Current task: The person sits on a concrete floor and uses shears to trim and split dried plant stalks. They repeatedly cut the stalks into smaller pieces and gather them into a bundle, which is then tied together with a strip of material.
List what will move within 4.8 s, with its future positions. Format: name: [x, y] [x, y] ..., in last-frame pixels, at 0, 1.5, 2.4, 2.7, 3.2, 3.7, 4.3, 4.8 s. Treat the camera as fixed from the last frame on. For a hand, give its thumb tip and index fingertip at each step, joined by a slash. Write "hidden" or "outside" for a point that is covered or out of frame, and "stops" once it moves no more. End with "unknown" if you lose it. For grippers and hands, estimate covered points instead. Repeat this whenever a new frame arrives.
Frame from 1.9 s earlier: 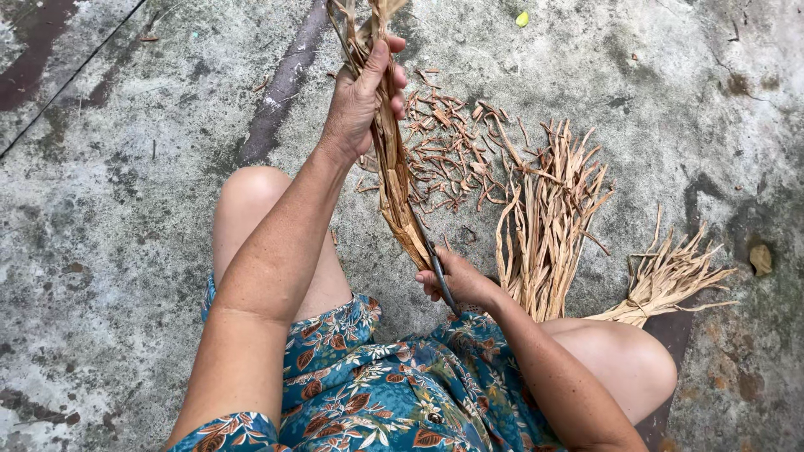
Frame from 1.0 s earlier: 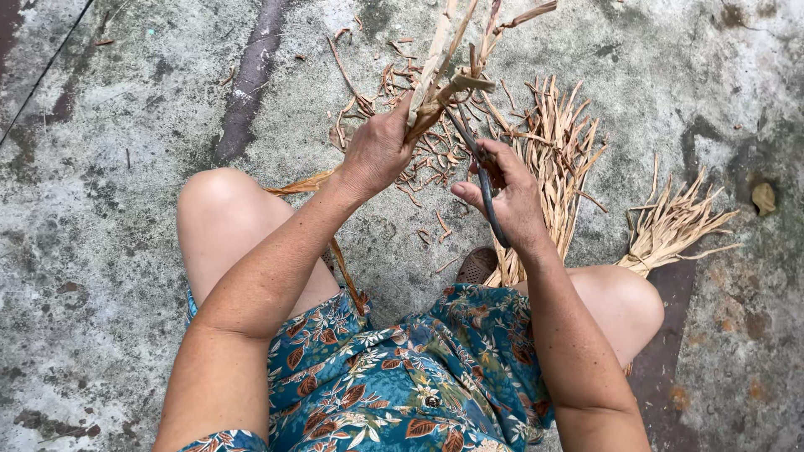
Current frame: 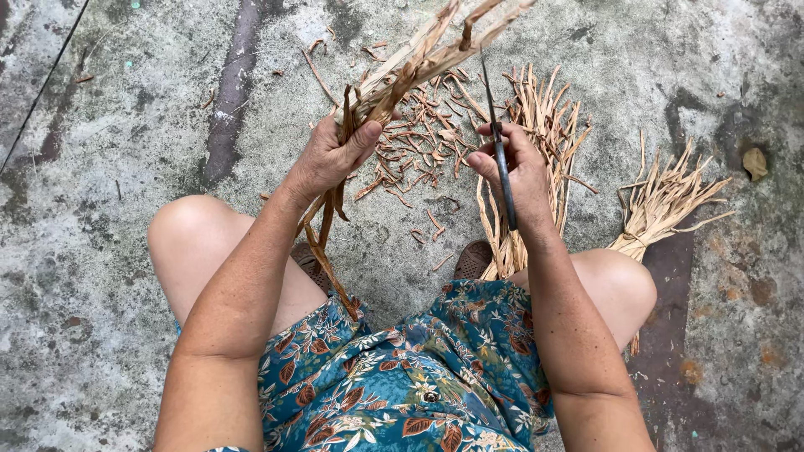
metal shears: [496, 136] [526, 107] [476, 141] [481, 132] [478, 158] [464, 158] [484, 145] [507, 138]
handful of dried stalks: [358, 116] [334, 145] [337, 133] [333, 129] [320, 113] [340, 129] [348, 121] [372, 131]
left hand: [380, 127]/[395, 123] [318, 166]/[348, 176] [319, 150]/[352, 160] [320, 145]/[352, 155] [319, 127]/[350, 130] [346, 145]/[369, 151] [358, 133]/[375, 143] [390, 150]/[370, 171]
right hand: [468, 156]/[486, 131] [526, 117]/[498, 118] [451, 169]/[458, 146] [461, 161]/[462, 148] [466, 183]/[458, 167] [444, 186]/[447, 164] [457, 166]/[464, 158] [471, 158]/[490, 134]

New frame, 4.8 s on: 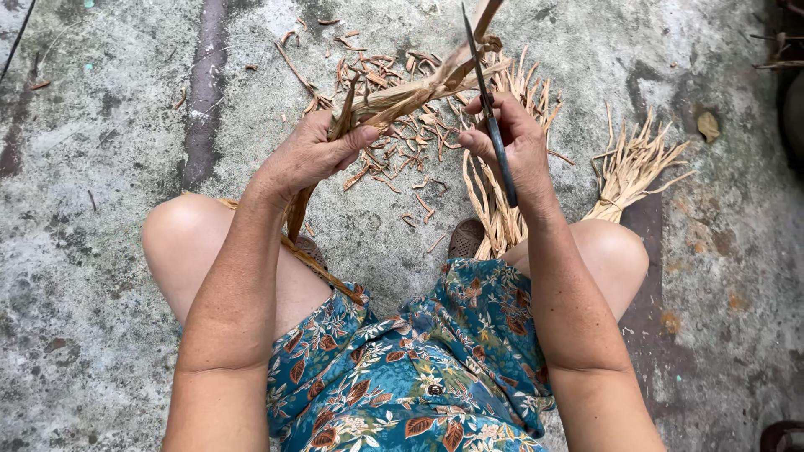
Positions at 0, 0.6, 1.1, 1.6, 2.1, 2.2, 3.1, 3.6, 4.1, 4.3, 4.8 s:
metal shears: [490, 113] [703, 160] hidden hidden hidden hidden hidden hidden hidden hidden hidden
handful of dried stalks: [358, 116] [348, 103] [433, 167] [486, 206] hidden hidden hidden hidden hidden hidden hidden
large bundle of dried stalks: [502, 169] [502, 169] [502, 169] [502, 169] [532, 176] [534, 173] [530, 150] [552, 128] [588, 104] [573, 115] [584, 109]
left hand: [377, 133]/[358, 157] [354, 30]/[354, 55] unknown
right hand: [457, 136]/[472, 111] [666, 141]/[668, 136] [580, 373]/[588, 359] [536, 379]/[544, 369] [486, 252]/[497, 238] [481, 261]/[486, 250] [497, 198]/[493, 203] [507, 186]/[506, 171] [525, 191]/[531, 166] [503, 205]/[513, 198] [517, 184]/[518, 176]

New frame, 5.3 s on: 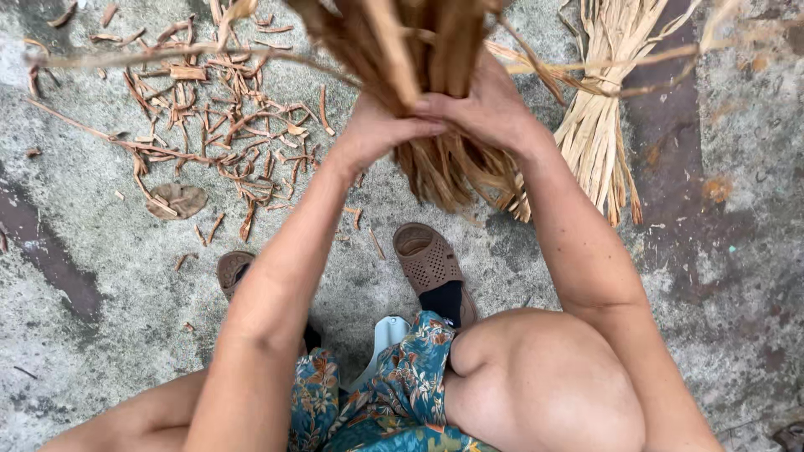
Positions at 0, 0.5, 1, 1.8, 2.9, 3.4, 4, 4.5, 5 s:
large bundle of dried stalks: [421, 69] [350, 121] [342, 124] [336, 127] [347, 120] [340, 114] [357, 126] [361, 130] [366, 100]
dried stalk tying strip: hidden hidden hidden [399, 26] [399, 26] [383, 20] [478, 69] [522, 180] [598, 125]
few long dried stalks: [590, 69] [590, 69] [571, 75] [352, 88] hidden hidden hidden hidden hidden
left hand: [441, 130]/[429, 83] [381, 139]/[373, 133] [379, 160]/[370, 154] [376, 161]/[365, 152] [414, 140]/[338, 158] [413, 141]/[338, 157] [417, 144]/[347, 156] [366, 179]/[420, 149] [417, 117]/[457, 67]
right hand: [411, 115]/[425, 29] [432, 97]/[435, 81] [590, 49]/[569, 62] [388, 118]/[378, 96] [412, 22]/[399, 15] [392, 34]/[387, 3] [517, 111]/[517, 104] [460, 251]/[459, 247] [489, 219]/[486, 213]

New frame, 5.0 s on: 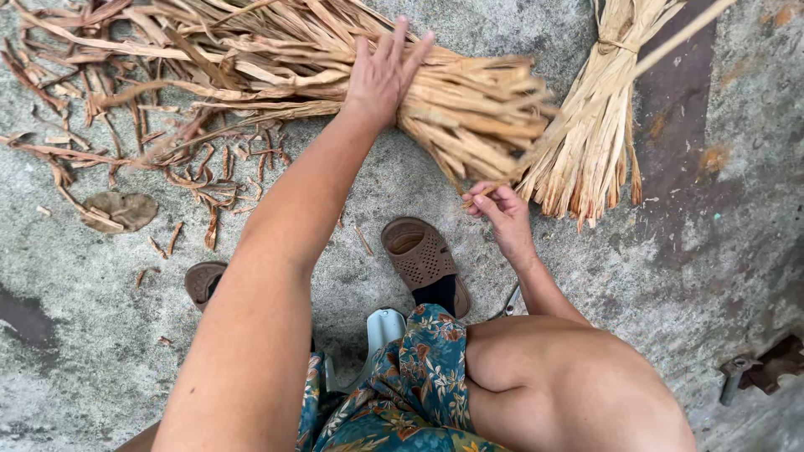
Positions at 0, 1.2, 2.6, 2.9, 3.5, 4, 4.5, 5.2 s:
large bundle of dried stalks: [333, 69] [209, 52] [346, 141] [338, 141] [336, 140] [338, 144] [345, 148] [339, 164]
dried stalk tying strip: [603, 94] [477, 141] [427, 194] [427, 194] [380, 65] [389, 76] [415, 98] [428, 128]
left hand: [394, 83]/[441, 20] [312, 27]/outside [416, 178]/[424, 81] [425, 176]/[420, 80] [385, 60]/[371, 58] [402, 61]/[378, 62] [419, 80]/[418, 72] [440, 166]/[421, 111]
right hand: [478, 198]/[475, 191] [458, 214]/[452, 204] [487, 112]/[481, 120] [535, 116]/[531, 119] [420, 207]/[432, 202] [426, 182]/[415, 172] [418, 128]/[424, 131] [428, 121]/[423, 123]

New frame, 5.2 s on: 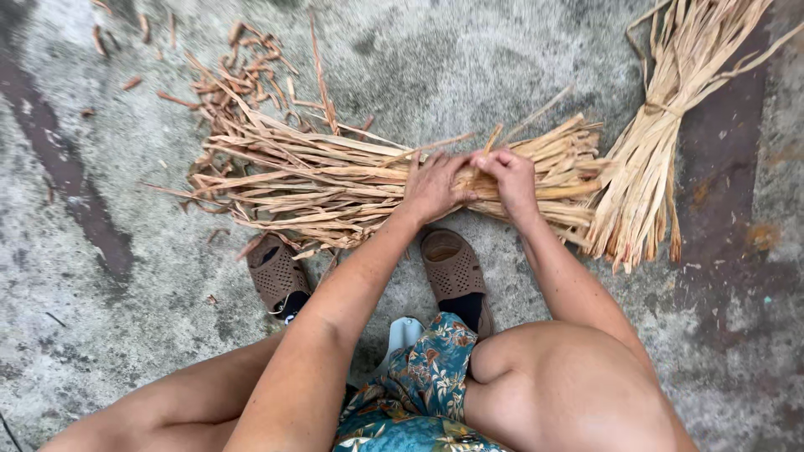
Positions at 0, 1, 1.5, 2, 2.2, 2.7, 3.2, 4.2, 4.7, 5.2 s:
large bundle of dried stalks: [396, 182] [354, 207] [385, 191] [383, 171] [376, 165] [372, 173] [371, 175] [344, 156] [325, 168] [312, 176]
dried stalk tying strip: [480, 163] [490, 210] [524, 206] [527, 175] [524, 172] [510, 179] [505, 171] [502, 164] [479, 162] [460, 170]
left hand: [485, 199]/[476, 149] [517, 217]/[500, 206] [545, 211]/[536, 199] [550, 211]/[538, 195] [550, 207]/[534, 194] [531, 205]/[526, 190] [527, 204]/[529, 194] [497, 167]/[502, 173] [487, 188]/[494, 175] [489, 210]/[460, 178]
right hand: [481, 158]/[476, 159] [579, 268]/[589, 234] [596, 233]/[600, 202] [574, 160]/[568, 176] [571, 137]/[601, 125] [532, 179]/[545, 172] [540, 227]/[560, 216] [515, 212]/[543, 208] [502, 172]/[511, 175] [486, 187]/[478, 181]

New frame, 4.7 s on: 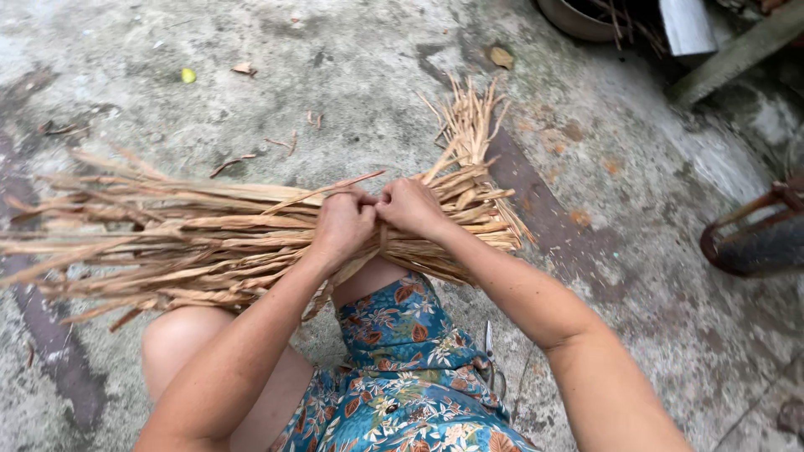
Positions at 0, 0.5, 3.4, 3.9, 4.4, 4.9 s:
metal shears: [490, 362] [490, 362] [490, 362] [530, 346] [512, 351] [513, 360]
large bundle of dried stalks: [276, 239] [268, 236] [556, 195] stops
dried stalk tying strip: [381, 232] [369, 242] [528, 184] stops
left hand: [370, 207]/[373, 204] [378, 221]/[356, 211] unknown
right hand: [381, 207]/[388, 210] [374, 216]/[371, 218] [470, 362]/[484, 351] [477, 347]/[482, 321] [467, 358]/[477, 345] [469, 369]/[476, 358]

